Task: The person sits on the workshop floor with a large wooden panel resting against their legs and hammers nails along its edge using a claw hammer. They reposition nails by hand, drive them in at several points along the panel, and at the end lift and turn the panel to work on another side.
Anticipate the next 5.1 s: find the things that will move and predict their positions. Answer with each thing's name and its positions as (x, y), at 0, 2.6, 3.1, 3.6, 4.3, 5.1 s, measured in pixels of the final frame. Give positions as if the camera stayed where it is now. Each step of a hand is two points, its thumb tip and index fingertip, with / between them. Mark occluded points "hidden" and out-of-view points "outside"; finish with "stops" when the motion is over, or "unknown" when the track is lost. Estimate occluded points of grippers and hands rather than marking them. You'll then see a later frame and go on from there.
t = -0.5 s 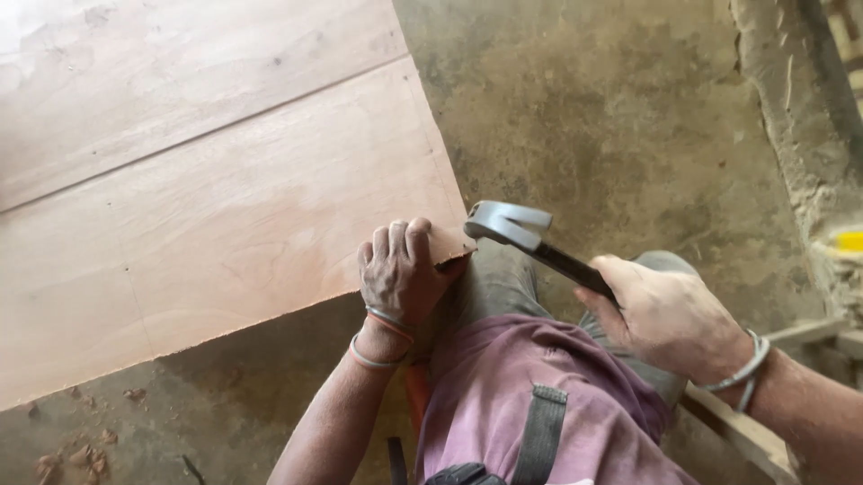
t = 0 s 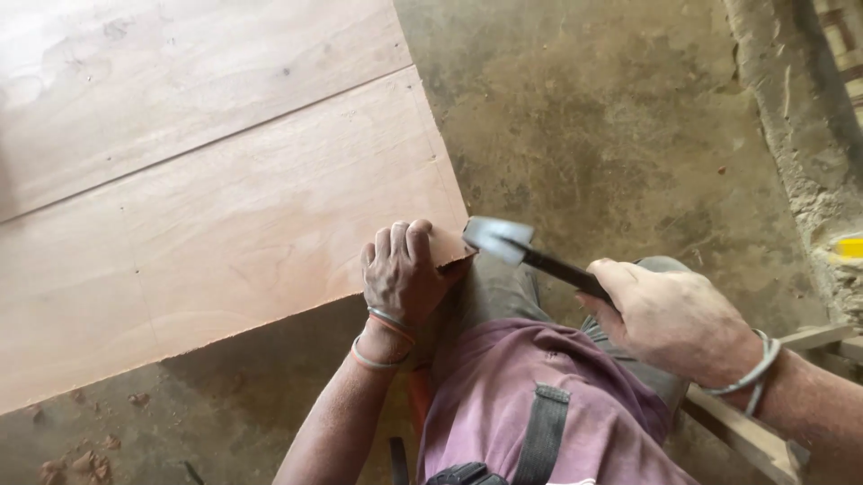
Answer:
claw hammer with black handle: (542, 261) hidden hidden (686, 246) (563, 265) (534, 177)
left hand: (471, 250)/(428, 227) (479, 244)/(473, 203) (482, 253)/(477, 209) (481, 222)/(429, 156) (468, 244)/(427, 173) (461, 245)/(423, 173)

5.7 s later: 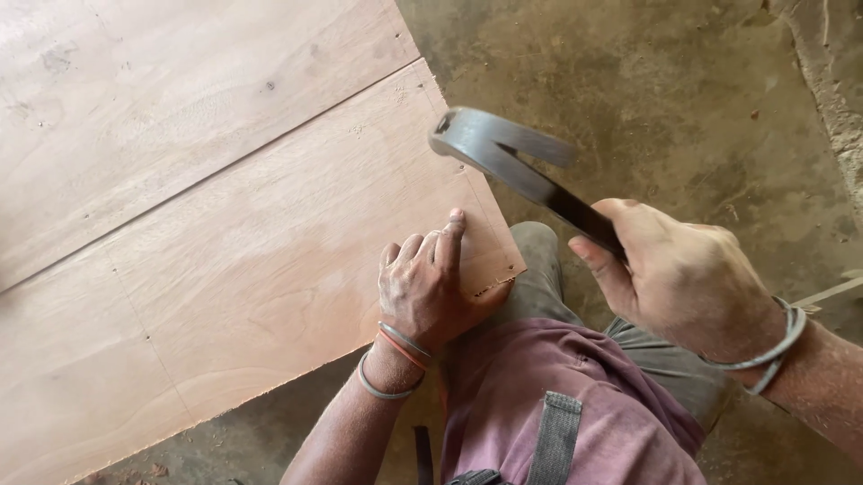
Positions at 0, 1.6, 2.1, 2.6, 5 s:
claw hammer with black handle: (542, 189) hidden hidden (765, 172) hidden
left hand: (507, 280)/(455, 207) (506, 123)/(479, 140) (497, 92)/(468, 133) (485, 79)/(449, 123) outside/(419, 20)

